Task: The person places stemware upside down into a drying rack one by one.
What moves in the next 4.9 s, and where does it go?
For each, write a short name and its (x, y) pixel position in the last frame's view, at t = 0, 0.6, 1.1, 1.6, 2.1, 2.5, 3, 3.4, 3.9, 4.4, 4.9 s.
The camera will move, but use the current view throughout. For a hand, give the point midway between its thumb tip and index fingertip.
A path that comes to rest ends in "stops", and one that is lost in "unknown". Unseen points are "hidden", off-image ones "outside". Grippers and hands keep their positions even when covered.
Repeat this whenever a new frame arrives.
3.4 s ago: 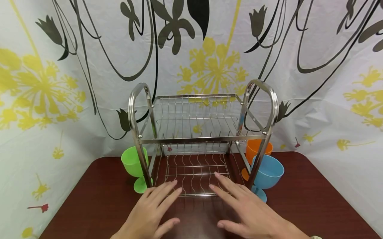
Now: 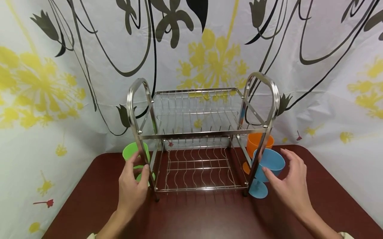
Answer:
blue plastic goblet: (266, 171) (264, 167) (264, 166) (267, 167) (271, 171) (273, 173) (271, 174) (265, 175) (250, 175) (239, 172) (231, 167)
right hand: (276, 158) (273, 158) (274, 159) (277, 159) (285, 159) (287, 160) (288, 162) (281, 165) (266, 167) (252, 162) (244, 155)

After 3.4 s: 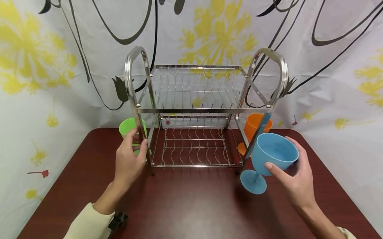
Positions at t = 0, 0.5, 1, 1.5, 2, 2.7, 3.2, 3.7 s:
blue plastic goblet: (269, 159) (254, 159) (242, 154) (235, 148) (229, 144) (228, 141) stops
left hand: (146, 135) (147, 136) (147, 138) (145, 139) (145, 139) (146, 139) (145, 138) (159, 143)
right hand: (280, 150) (265, 151) (253, 146) (245, 139) (237, 135) (237, 130) (234, 131) (231, 132)

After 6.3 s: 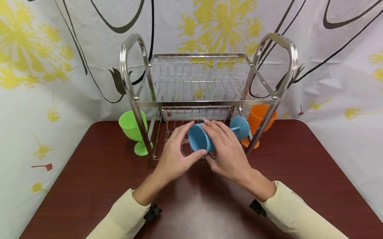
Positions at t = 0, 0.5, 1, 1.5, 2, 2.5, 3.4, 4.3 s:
blue plastic goblet: (209, 136) (207, 136) (205, 136) (208, 136) (210, 134) (211, 133) (220, 138) (223, 136)
left hand: (203, 136) (202, 137) (200, 136) (199, 137) (193, 136) (191, 134) (196, 138) (199, 139)
right hand: (206, 141) (204, 140) (204, 142) (207, 145) (220, 139) (226, 133) (222, 134) (226, 134)

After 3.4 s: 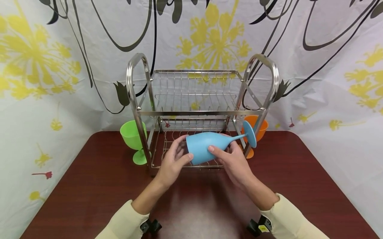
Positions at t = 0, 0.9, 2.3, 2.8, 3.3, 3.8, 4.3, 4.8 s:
blue plastic goblet: (214, 145) (217, 143) (222, 139) (221, 139) stops
left hand: (193, 144) (195, 145) (181, 144) (174, 142) (161, 139) (155, 137) (147, 133) (146, 131)
right hand: (217, 141) (220, 141) (224, 142) (222, 140) (222, 138) (222, 136) (222, 134) (223, 132)

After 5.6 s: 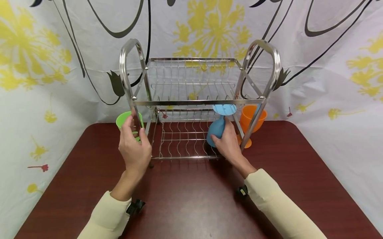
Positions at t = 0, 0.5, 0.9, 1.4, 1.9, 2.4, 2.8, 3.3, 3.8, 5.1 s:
right hand: (222, 124) (222, 123) (224, 123) (226, 128) (224, 133) (228, 134) (234, 133) (249, 130) (260, 127) (267, 121)

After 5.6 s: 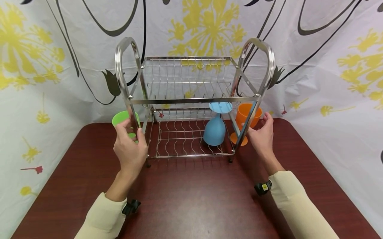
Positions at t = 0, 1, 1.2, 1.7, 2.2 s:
orange plastic goblet: (246, 120) (246, 120) (247, 120) (249, 121) (256, 122)

